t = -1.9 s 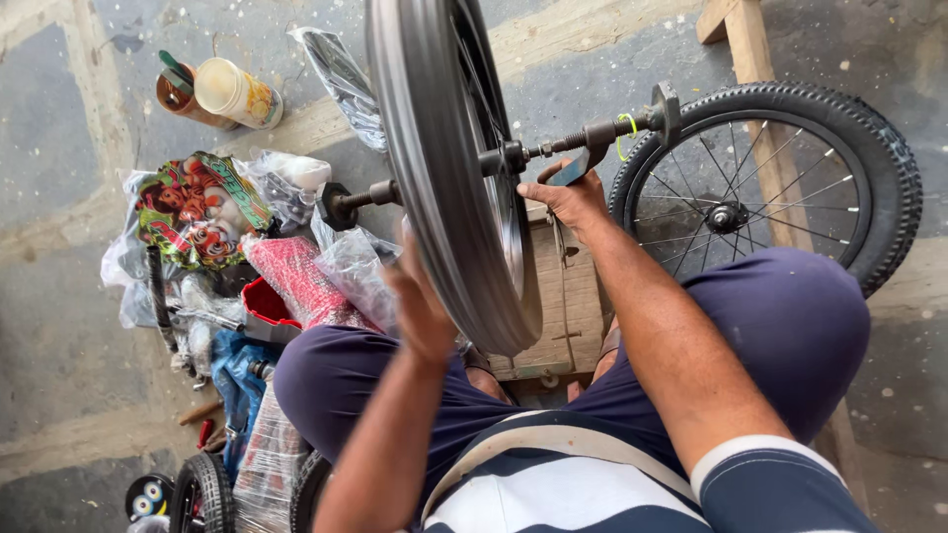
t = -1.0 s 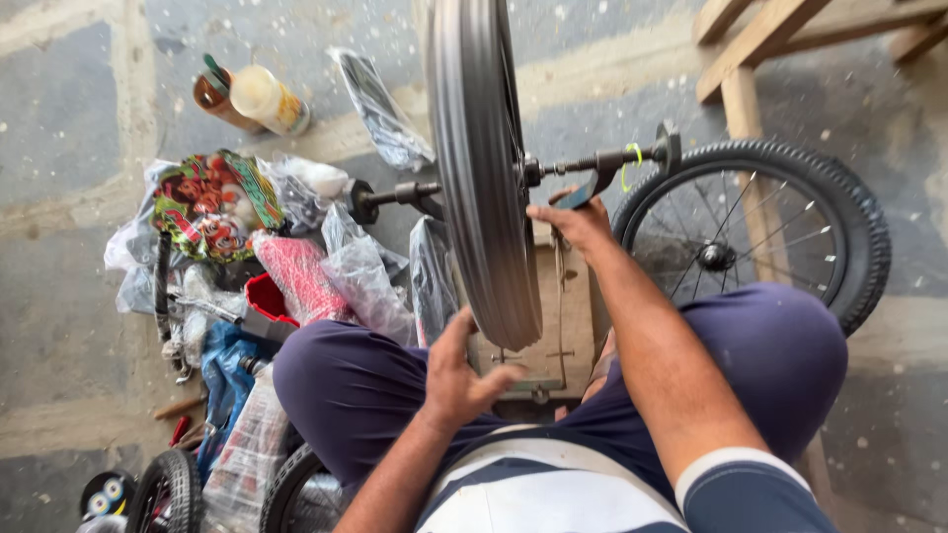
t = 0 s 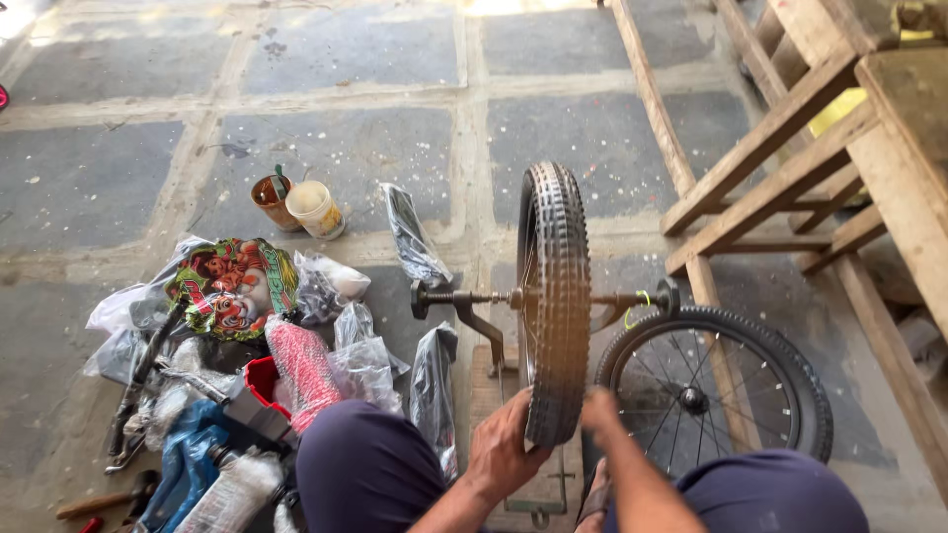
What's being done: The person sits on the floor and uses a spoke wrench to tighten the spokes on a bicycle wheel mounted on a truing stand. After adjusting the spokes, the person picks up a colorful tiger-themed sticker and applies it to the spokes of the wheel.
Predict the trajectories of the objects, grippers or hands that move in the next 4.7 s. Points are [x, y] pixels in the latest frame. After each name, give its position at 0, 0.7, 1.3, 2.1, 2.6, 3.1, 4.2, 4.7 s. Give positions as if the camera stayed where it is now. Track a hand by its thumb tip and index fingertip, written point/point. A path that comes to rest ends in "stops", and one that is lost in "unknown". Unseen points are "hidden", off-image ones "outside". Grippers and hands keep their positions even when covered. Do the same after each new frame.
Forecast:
truing stand clamp screw with knob: [665, 299] [665, 302] [664, 305] [657, 295] [648, 296] [647, 308] [663, 304] [668, 310]
left hand: [548, 438]/[536, 390] [485, 274]/[456, 265] [486, 275]/[452, 267] [480, 266]/[448, 261] [476, 268]/[446, 263] [479, 270]/[447, 266] stops
right hand: [568, 388]/[569, 387] [637, 272]/[652, 277] [641, 273]/[656, 284] [634, 273]/[653, 271] [619, 289]/[636, 271] [620, 288]/[638, 273] [624, 275]/[646, 262] [631, 296]/[649, 264]

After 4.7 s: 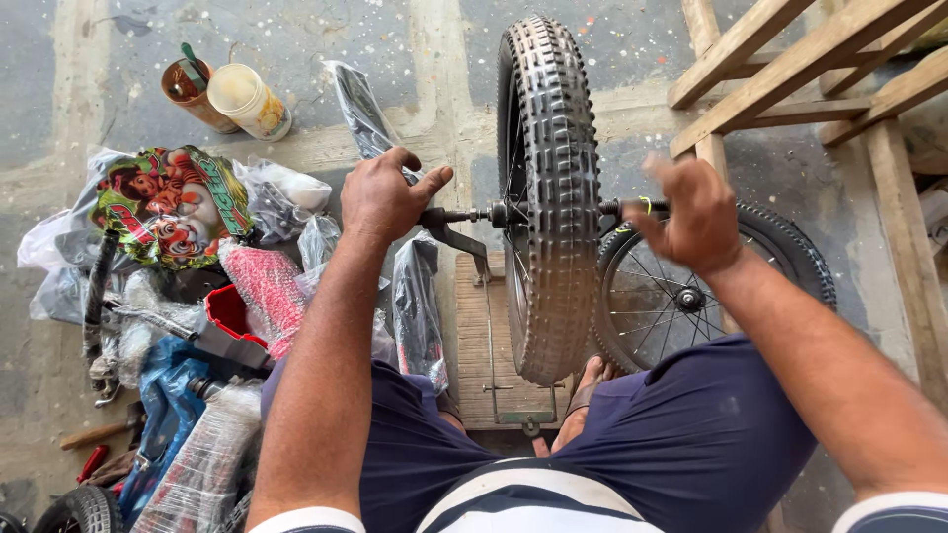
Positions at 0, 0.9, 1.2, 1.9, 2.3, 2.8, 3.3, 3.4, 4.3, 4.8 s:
black bicycle wheel with knobby tire: [548, 204] [548, 204] [548, 204] [548, 204] [548, 204] [543, 200] [538, 213] [540, 212] [509, 216] [488, 236]
truing stand clamp screw with knob: [670, 207] [657, 200] [671, 203] [671, 194] [668, 201] [683, 209] [687, 217] [696, 217] stops
left hand: [451, 173]/[411, 169] [446, 166]/[407, 162] [454, 161]/[415, 157] [444, 160]/[403, 159] [437, 152]/[416, 141] [603, 321]/[525, 230] [593, 315]/[542, 235] [591, 314]/[540, 233] [548, 344]/[507, 266] [404, 481]/[404, 335]
right hand: [628, 195]/[651, 152] [630, 211]/[653, 168] [640, 162]/[655, 152] [685, 173]/[659, 179] [666, 181]/[647, 173] [685, 182]/[665, 163] [698, 187]/[682, 173] [705, 171]/[685, 167] [697, 175]/[700, 149] [560, 332]/[583, 246]

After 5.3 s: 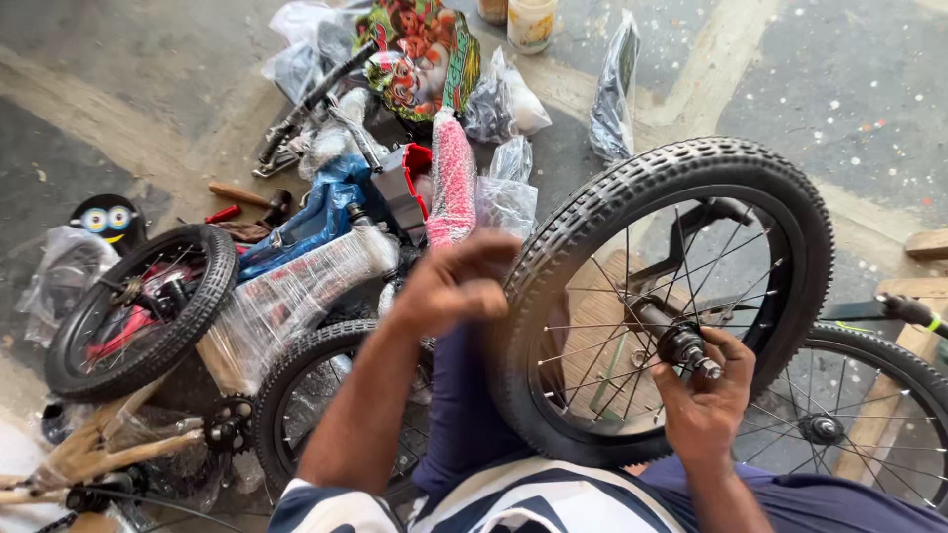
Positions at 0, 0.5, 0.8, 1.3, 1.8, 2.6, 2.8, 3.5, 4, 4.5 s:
black bicycle wheel with knobby tire: [659, 303] [687, 342] [730, 332] [662, 339] [639, 346] outside outside outside outside [600, 443]
round tiger-print wheel sticker: [419, 59] [419, 59] [341, 57] [298, 14] hidden hidden hidden hidden [799, 386] outside
round tiger-print wheel sticker: hidden hidden hidden hidden hidden hidden hidden [354, 278] [287, 426] [305, 406]
left hand: [499, 303]/[519, 249] [409, 153]/[380, 143] [368, 143]/[341, 132] [350, 164]/[341, 160] [276, 285]/[276, 292] outside outside [235, 456]/[236, 382] [257, 470]/[222, 440] [529, 463]/[497, 381]
right hand: [659, 365]/[708, 332] [655, 381]/[711, 359] [656, 377]/[714, 356] [646, 379]/[707, 354] [665, 414]/[695, 360] [480, 430]/[525, 350] [472, 417]/[497, 384] [581, 339]/[588, 320] outside outside

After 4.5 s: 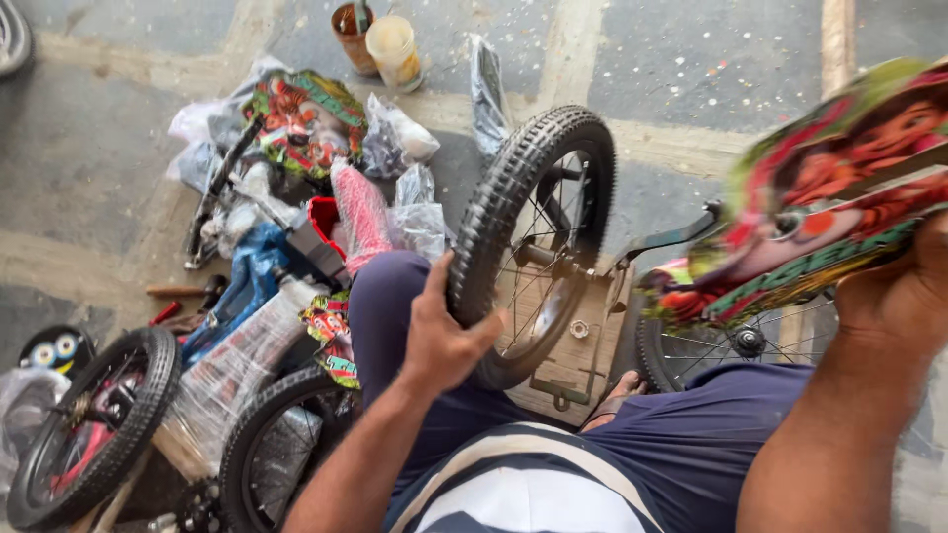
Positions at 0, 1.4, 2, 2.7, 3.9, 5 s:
black bicycle wheel with knobby tire: [533, 247] [587, 279] stops
round tiger-print wheel sticker: [800, 215] [697, 329] [666, 316] [640, 321] [629, 299] [654, 301]
left hand: [503, 309]/[478, 264] [624, 403]/[639, 375] [619, 395]/[616, 342] [569, 245]/[579, 197] [557, 230]/[566, 205] [579, 281]/[585, 247]
right hand: [937, 225]/[922, 163] [695, 236]/[695, 220] [661, 232]/[657, 209] [643, 213]/[636, 211] [682, 292]/[694, 283] [709, 289]/[715, 264]

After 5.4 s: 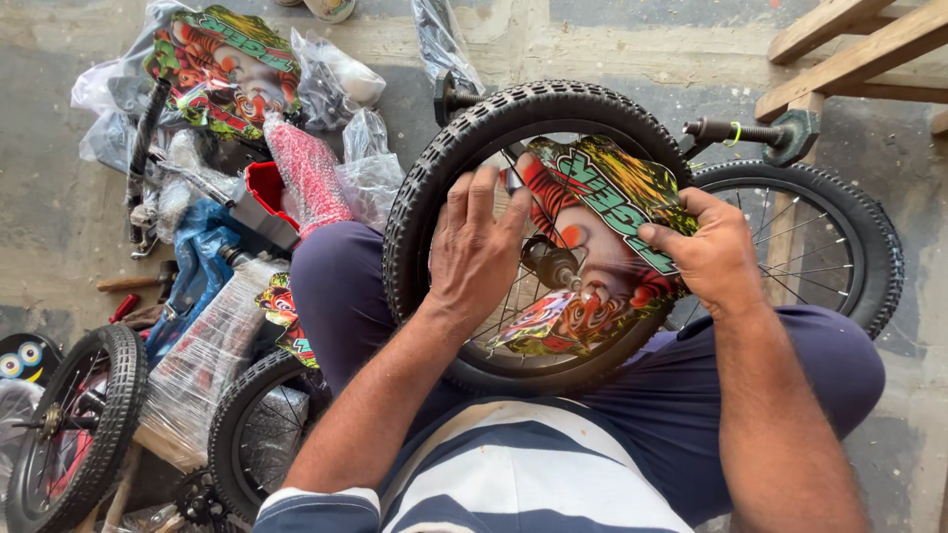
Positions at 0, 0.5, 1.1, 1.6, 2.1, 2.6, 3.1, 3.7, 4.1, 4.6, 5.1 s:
round tiger-print wheel sticker: [595, 247] [576, 251] [568, 246] [564, 247] [569, 241] [564, 239] [565, 244] [566, 241] [571, 242] [569, 244] [584, 239]
left hand: [513, 225]/[521, 189] [506, 217]/[509, 201] [473, 245]/[484, 218] [471, 240]/[485, 219] [458, 262]/[470, 238] [472, 297]/[466, 259] [490, 304]/[491, 282] [486, 299]/[490, 287] [495, 293]/[487, 274] [479, 272]/[473, 246] [525, 191]/[536, 158]
right hand: [641, 229]/[642, 206] [621, 232]/[616, 202] [600, 193]/[607, 159] [591, 196]/[597, 161] [637, 215]/[643, 181] [613, 185]/[615, 135] [629, 191]/[634, 157] [628, 192]/[633, 163] [647, 188]/[654, 161] [650, 184]/[660, 157] [551, 342]/[598, 313]

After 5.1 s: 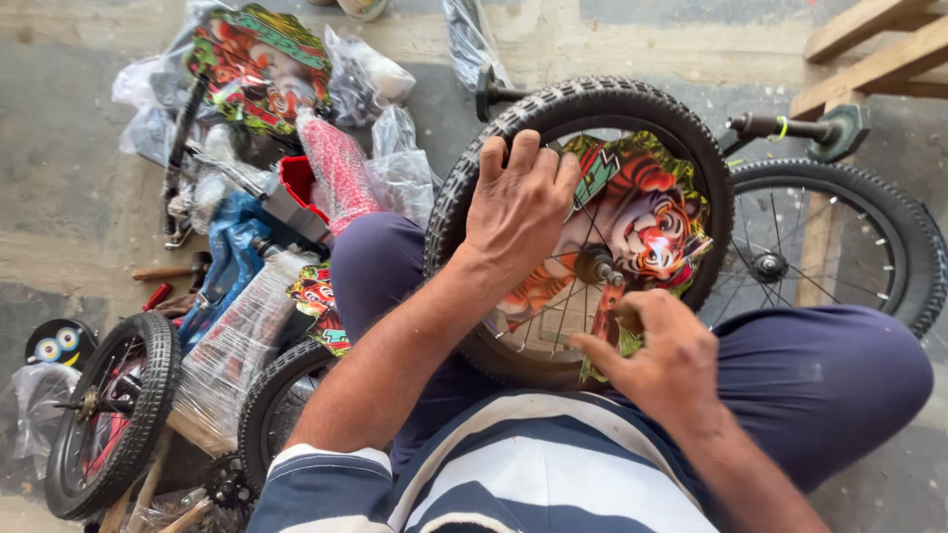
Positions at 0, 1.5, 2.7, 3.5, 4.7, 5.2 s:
left hand: [551, 188]/[563, 155] [531, 328]/[533, 318] [534, 322]/[531, 324] [528, 321]/[527, 323] [582, 236]/[568, 182] [579, 250]/[556, 198]
right hand: [575, 341]/[623, 313] [560, 365]/[583, 306] [580, 308]/[569, 301] [593, 320]/[596, 315] [645, 188]/[650, 164] [640, 179]/[671, 162]

